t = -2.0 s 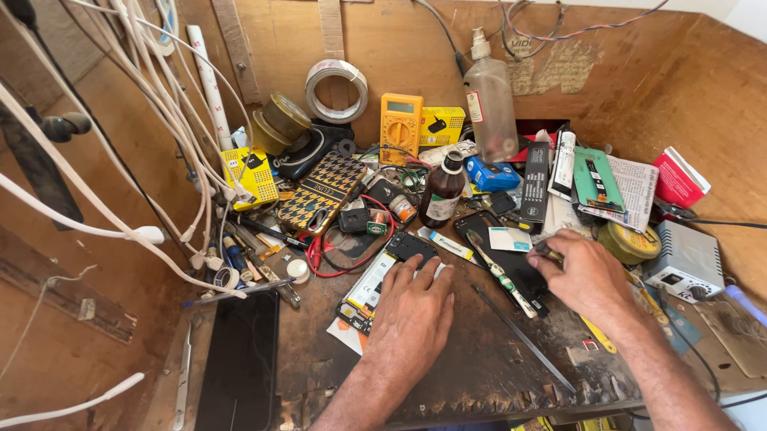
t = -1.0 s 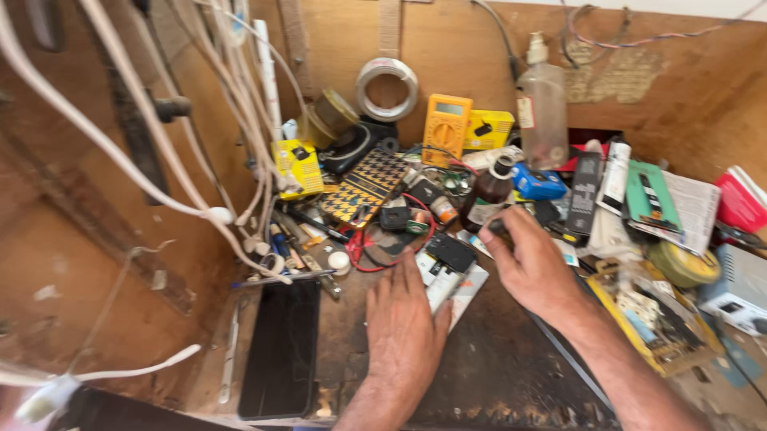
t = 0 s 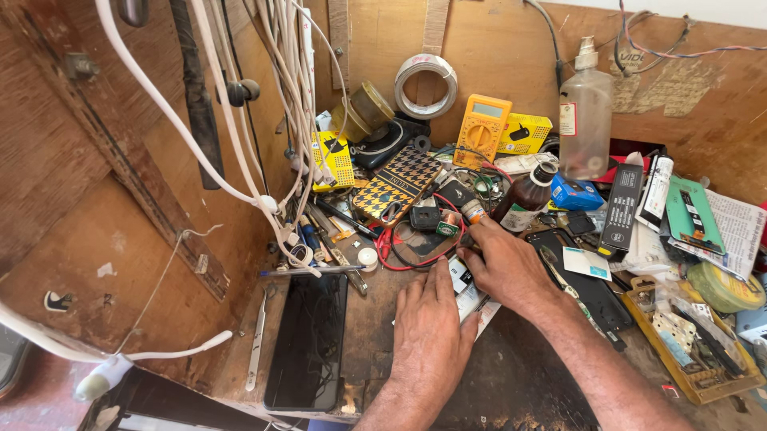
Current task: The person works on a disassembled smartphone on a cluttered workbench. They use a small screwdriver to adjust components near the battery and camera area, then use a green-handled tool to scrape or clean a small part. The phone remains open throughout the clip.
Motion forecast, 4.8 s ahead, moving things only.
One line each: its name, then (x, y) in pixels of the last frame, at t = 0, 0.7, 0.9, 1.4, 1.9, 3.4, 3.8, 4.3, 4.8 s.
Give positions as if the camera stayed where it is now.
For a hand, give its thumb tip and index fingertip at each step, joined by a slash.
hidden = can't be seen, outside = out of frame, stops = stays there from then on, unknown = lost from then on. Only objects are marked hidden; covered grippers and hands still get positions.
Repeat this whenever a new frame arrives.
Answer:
small green-handled screwdriver: hidden (495, 205) (507, 204) (496, 226) (497, 233) (497, 233) (478, 221) (471, 218) (475, 213)
left hand: (475, 320)/(438, 258) (474, 318)/(446, 272) (472, 317)/(446, 275) (475, 318)/(447, 276) (476, 318)/(449, 278) (480, 316)/(450, 258) (474, 317)/(444, 249) (473, 317)/(447, 259) (472, 317)/(450, 272)
right hand: (463, 252)/(470, 239) (490, 219)/(484, 213) (494, 210)/(488, 199) (489, 229)/(515, 193) (486, 233)/(512, 200) (486, 234)/(510, 201) (466, 230)/(481, 206) (461, 226)/(472, 208) (462, 229)/(471, 210)

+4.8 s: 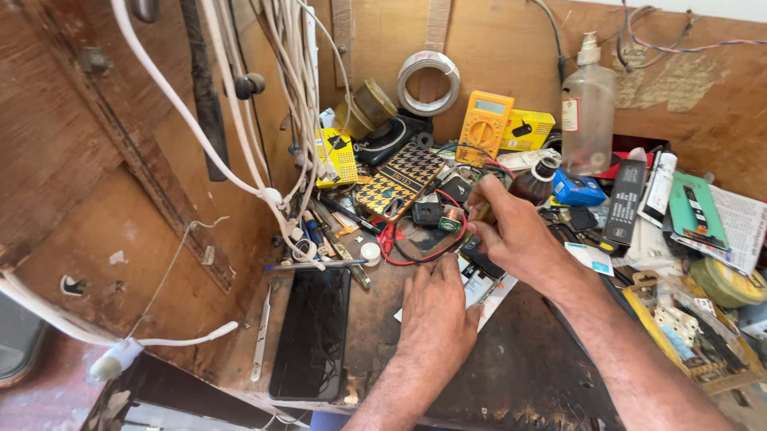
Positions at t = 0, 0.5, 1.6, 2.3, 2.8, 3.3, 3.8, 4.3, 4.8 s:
small green-handled screwdriver: (478, 208) (470, 212) hidden hidden hidden hidden (592, 227) (672, 267) (653, 293)
left hand: (475, 312)/(452, 267) (478, 311)/(458, 268) (480, 313)/(459, 268) (480, 313)/(459, 268) (478, 312)/(459, 265) (478, 311)/(457, 262) (485, 309)/(466, 258) (508, 295)/(506, 259) (507, 298)/(509, 256)
right hand: (465, 224)/(474, 205) (466, 227)/(482, 213) (472, 228)/(479, 218) (486, 231)/(468, 223) (466, 222)/(478, 219) (476, 222)/(478, 220) (595, 230)/(596, 227) (667, 259)/(666, 253) (630, 288)/(640, 287)

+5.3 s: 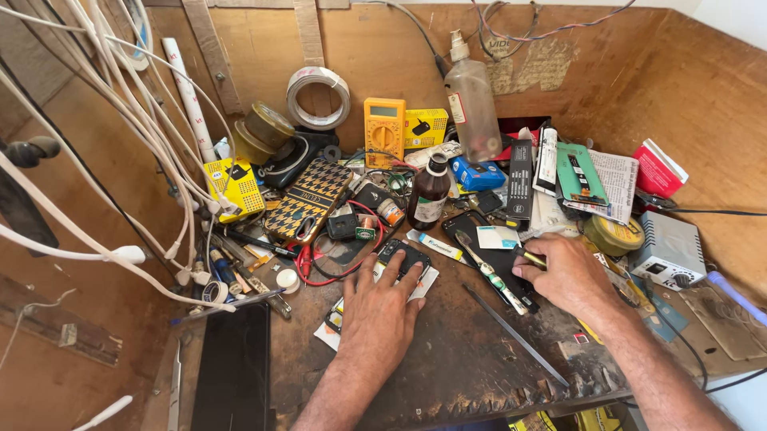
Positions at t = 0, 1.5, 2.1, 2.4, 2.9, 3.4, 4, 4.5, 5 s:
small green-handled screwdriver: (532, 257) (434, 257) (426, 260) (440, 253) (446, 254) (435, 257) (444, 247) (491, 249) (533, 239)
opened smartphone with exposed battery: (378, 286) (373, 294) (373, 296) (373, 296) (373, 295) (373, 295) (362, 302) stops
left hand: (418, 303)/(416, 265) (394, 310)/(398, 278) (394, 310)/(397, 278) (394, 311)/(397, 279) (395, 311)/(399, 279) (396, 311)/(398, 277) (412, 254)/(417, 249) (407, 271)/(410, 263) (430, 279)/(437, 265)
right hand: (514, 272)/(523, 260) (429, 268)/(433, 254) (427, 269)/(427, 259) (431, 260)/(436, 249) (434, 265)/(442, 251) (433, 268)/(435, 254) (434, 251)/(444, 246) (475, 258)/(482, 247) (514, 254)/(523, 241)

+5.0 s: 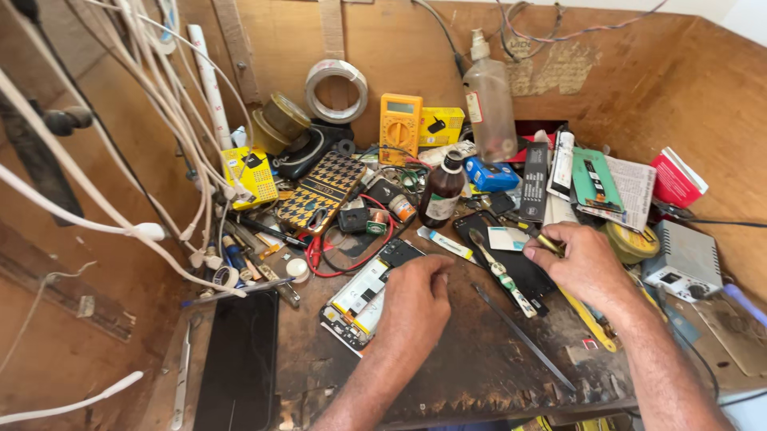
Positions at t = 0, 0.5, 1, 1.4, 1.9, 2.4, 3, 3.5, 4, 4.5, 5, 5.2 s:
small green-handled screwdriver: (546, 242) (560, 270) (544, 269) (491, 252) (473, 242) (471, 246) (487, 222) (480, 244) (478, 247) (475, 246) (476, 237) (476, 236)
left hand: (441, 273)/(449, 261) (488, 285)/(491, 274) (482, 284)/(485, 275) (454, 253)/(461, 246) (434, 256)/(434, 253) (428, 249)/(425, 248) (422, 237)/(411, 245) stops
right hand: (526, 255)/(536, 243) (544, 288)/(554, 266) (548, 287)/(559, 279) (478, 265)/(486, 259) (448, 254)/(453, 250) (444, 245)/(452, 245) (478, 223)/(484, 212) (477, 245)/(492, 221) (474, 247)/(487, 223) (467, 243)/(484, 223) (461, 237)/(479, 215) (461, 234)/(481, 213)

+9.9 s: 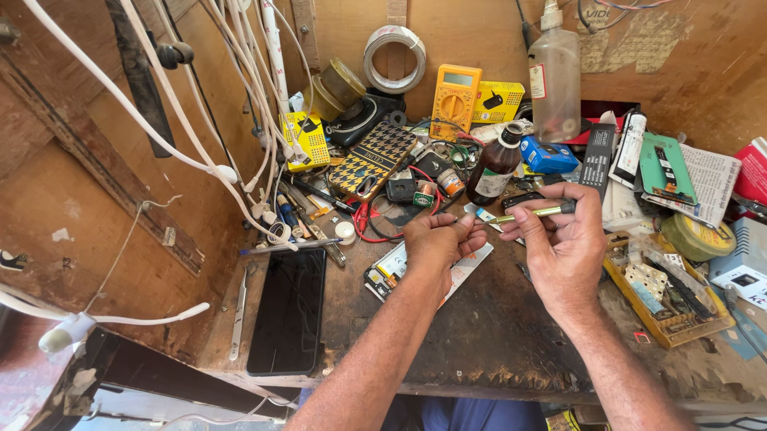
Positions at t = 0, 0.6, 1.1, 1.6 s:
left hand: (467, 217)/(454, 218) (468, 216)/(452, 218) (456, 212)/(460, 218) (461, 258)/(431, 219)

